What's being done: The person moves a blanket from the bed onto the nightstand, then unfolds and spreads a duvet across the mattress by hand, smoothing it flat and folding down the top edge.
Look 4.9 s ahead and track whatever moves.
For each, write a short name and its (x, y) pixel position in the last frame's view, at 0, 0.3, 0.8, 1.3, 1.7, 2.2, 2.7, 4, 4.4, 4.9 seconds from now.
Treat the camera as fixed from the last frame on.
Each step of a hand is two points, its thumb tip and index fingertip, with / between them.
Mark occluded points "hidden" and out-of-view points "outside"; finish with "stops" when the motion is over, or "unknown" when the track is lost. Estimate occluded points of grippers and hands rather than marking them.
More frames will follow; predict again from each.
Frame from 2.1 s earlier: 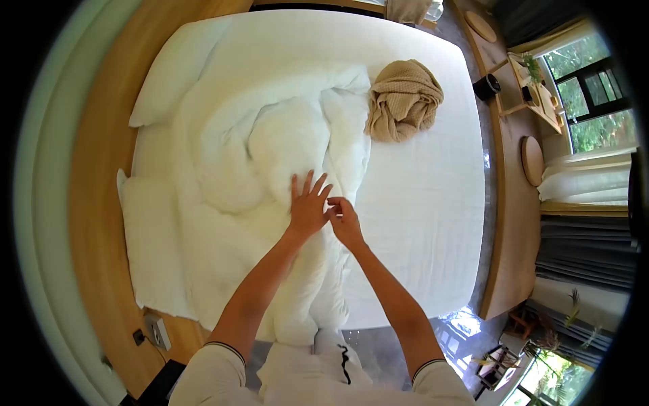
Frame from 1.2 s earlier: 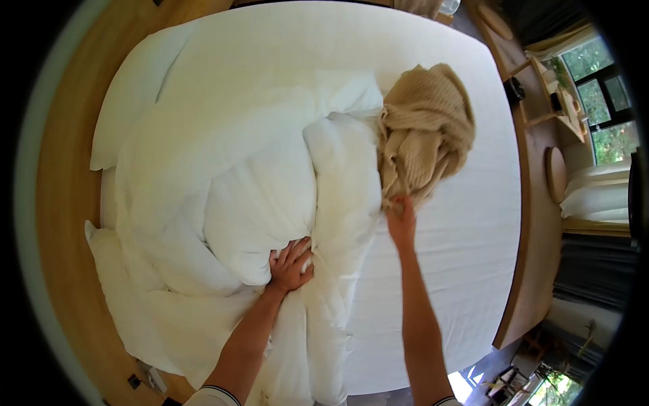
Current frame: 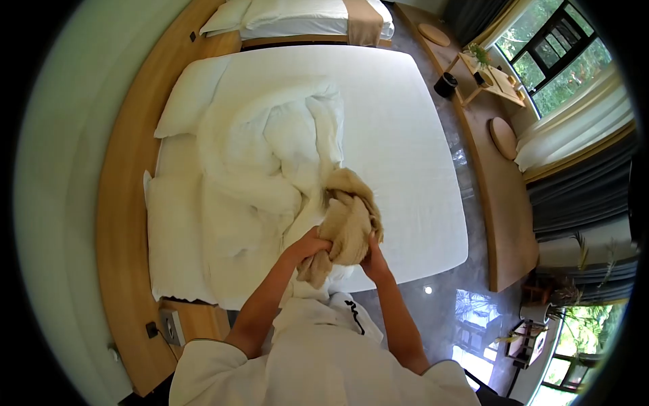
tan knitted blanket: (346, 223) (352, 235) (407, 260) (388, 265) (371, 291) (374, 350) (383, 343) (255, 365) (218, 318) (151, 255)
left hand: (334, 245)/(340, 234) (347, 260)/(344, 233) (381, 242)/(367, 213) (381, 306)/(377, 280) (367, 320)/(365, 296) unknown
right hand: (367, 232)/(363, 228) (364, 233)/(348, 228) (450, 264)/(426, 257) (421, 253)/(410, 238) (401, 319)/(385, 289) (421, 357)/(438, 333) (433, 349)/(414, 338) (252, 371)/(246, 366) (207, 303)/(206, 303) (155, 276)/(145, 247)

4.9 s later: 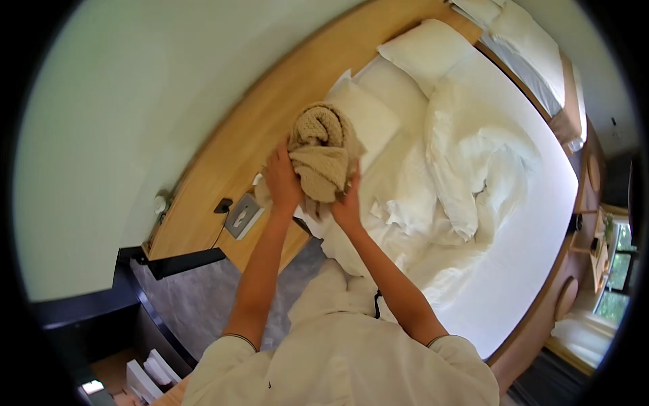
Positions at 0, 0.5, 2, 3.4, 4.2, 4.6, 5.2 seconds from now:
white duvet: (441, 198) (441, 198) (470, 226) (477, 223) (509, 280) (499, 289) (492, 314)
left hand: (305, 163)/(286, 135) (354, 194)/(360, 179) (463, 182)/(458, 166) (493, 295)/(499, 295) (533, 286)/(530, 266) (489, 356)/(499, 344) (459, 378)/(463, 371)
right hand: (333, 195)/(353, 160) (368, 210)/(381, 192) (480, 303)/(491, 290) (499, 235)/(510, 211) (504, 348)/(517, 336) (528, 338)/(547, 327) (488, 372)/(496, 365)

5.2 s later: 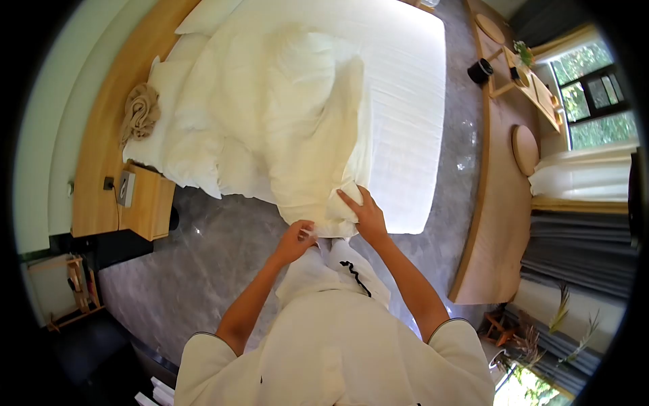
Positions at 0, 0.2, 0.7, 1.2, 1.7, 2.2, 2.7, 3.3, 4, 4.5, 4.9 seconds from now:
white duvet: (279, 127) (304, 130) (410, 156) (429, 155) (431, 99) (410, 62) (455, 54) (431, 54) (413, 63) (389, 77) (427, 43)
left hand: (313, 238)/(312, 226) (345, 204)/(339, 190) (449, 198)/(445, 180) (476, 227)/(478, 208) (486, 143)/(475, 139) (431, 106)/(415, 99) (490, 88)/(486, 87) (513, 86)/(514, 84) (453, 108)/(454, 112) (435, 136)/(429, 137) (474, 60)/(464, 47)
right hand: (358, 215)/(340, 189) (383, 234)/(367, 210) (457, 264)/(457, 246) (453, 160)/(440, 162) (477, 141)/(471, 134) (497, 130)/(492, 121) (468, 72)/(454, 72) (439, 83)/(434, 97) (453, 54)/(448, 58) (444, 50)/(442, 56) (458, 26)/(442, 16)

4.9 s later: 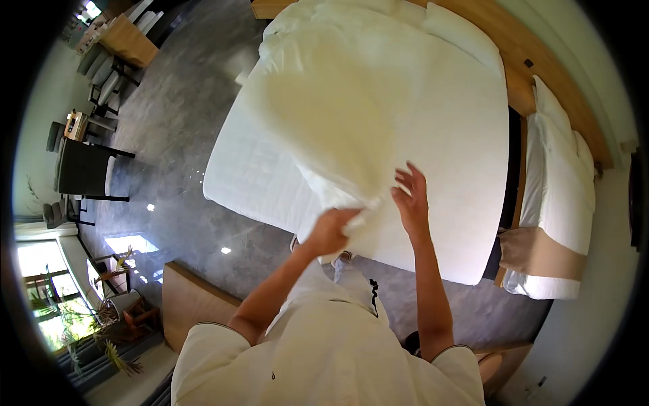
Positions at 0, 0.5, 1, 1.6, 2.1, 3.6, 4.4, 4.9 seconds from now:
white duvet: (324, 112) (413, 154) (420, 158) (396, 156) (356, 129) (326, 143) (338, 165) (314, 169)
left hand: (344, 233)/(362, 211) (388, 259)/(402, 241) (349, 218)/(347, 207) (336, 167)/(315, 172) (264, 187)/(267, 179) (240, 180)/(250, 176) (236, 224)/(242, 215) (238, 200)/(236, 191)
right hand: (392, 190)/(408, 164) (505, 197)/(507, 190) (525, 276)/(527, 273) (383, 217)/(400, 197) (401, 209)/(401, 205) (348, 244)/(341, 237) (332, 265)/(333, 265) (288, 249)/(306, 233)

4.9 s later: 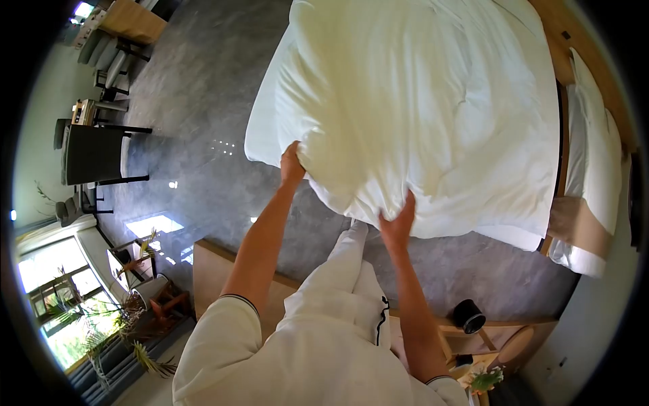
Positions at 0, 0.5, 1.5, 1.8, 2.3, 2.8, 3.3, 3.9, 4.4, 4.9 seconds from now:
white duvet: (411, 112) (390, 114) (260, 59) (271, 50) (300, 71) (317, 73) (359, 99) (384, 103) (414, 117) (467, 148)
left hand: (304, 154)/(300, 143) (291, 172)/(279, 149) (221, 145)/(207, 110) (204, 107)/(203, 88) (160, 110)/(166, 99) (120, 81)/(122, 62) (205, 164)/(209, 160) (337, 169)/(347, 141) (400, 135)/(404, 121) (453, 192)/(456, 163)
right hand: (381, 212)/(407, 190) (303, 169)/(290, 149) (192, 93)/(193, 68) (195, 96)/(183, 73) (231, 165)/(257, 128) (313, 126)/(336, 110) (356, 202)/(347, 174) (361, 163)/(363, 152) (395, 172)/(403, 153) (493, 225)/(501, 204)

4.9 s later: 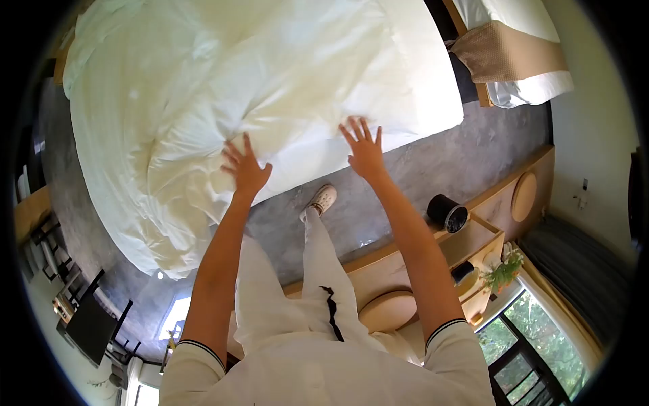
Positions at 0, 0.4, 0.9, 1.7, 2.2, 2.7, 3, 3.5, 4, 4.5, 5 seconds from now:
white duvet: (243, 107) (285, 74) (305, 50) (396, 75) (390, 74) (362, 55) (351, 28) (345, 16) (354, 26) outside outside
left hand: (267, 164)/(242, 136) (376, 131)/(375, 93) (384, 129)/(378, 92) (478, 123)/(472, 105) (463, 97)/(445, 83) (447, 51)/(428, 44) (420, 8)/(393, 6) outside outside outside outside
right hand: (353, 154)/(340, 125) (402, 137)/(394, 108) (410, 111)/(399, 101) (496, 114)/(487, 108) (446, 64)/(425, 51) (424, 16)/(407, 4) outside outside outside outside outside

